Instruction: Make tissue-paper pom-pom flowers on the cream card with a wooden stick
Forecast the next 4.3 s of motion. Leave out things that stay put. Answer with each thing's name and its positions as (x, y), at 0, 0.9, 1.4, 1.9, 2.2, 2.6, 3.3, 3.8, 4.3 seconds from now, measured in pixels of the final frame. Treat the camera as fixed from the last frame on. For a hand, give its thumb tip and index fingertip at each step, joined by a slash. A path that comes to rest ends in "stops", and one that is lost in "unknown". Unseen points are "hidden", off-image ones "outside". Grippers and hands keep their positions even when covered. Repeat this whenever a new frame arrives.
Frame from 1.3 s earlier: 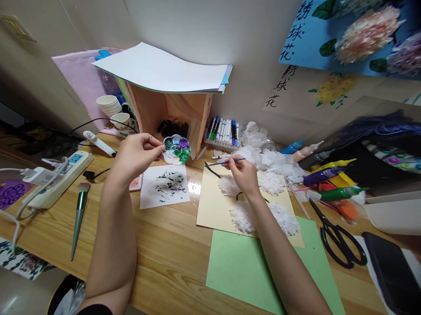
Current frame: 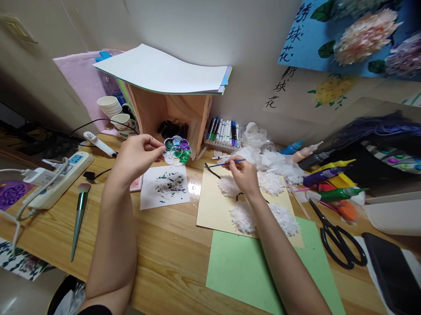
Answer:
flower-shaped paint palette: (177, 151) (181, 152) (155, 143) (171, 144) (184, 146) (112, 119) (134, 125) (189, 149) (203, 156)
thin blue paintbrush: (228, 163) (218, 160) (233, 165) (245, 146) (208, 166) (219, 182) (227, 197) (282, 165) (289, 180)
left hand: (169, 149)/(165, 150) (170, 149)/(165, 150) (143, 143)/(138, 145) (157, 143)/(152, 145) (165, 144)/(161, 146) (96, 131)/(93, 128) (116, 132)/(113, 131) (177, 145)/(172, 147) (193, 150)/(187, 153)
right hand: (230, 160)/(226, 163) (220, 160)/(212, 158) (243, 149)/(235, 163) (241, 155)/(233, 156) (187, 162)/(196, 163) (209, 185)/(212, 190) (214, 209)/(218, 211) (317, 161)/(272, 164) (316, 176)/(268, 184)

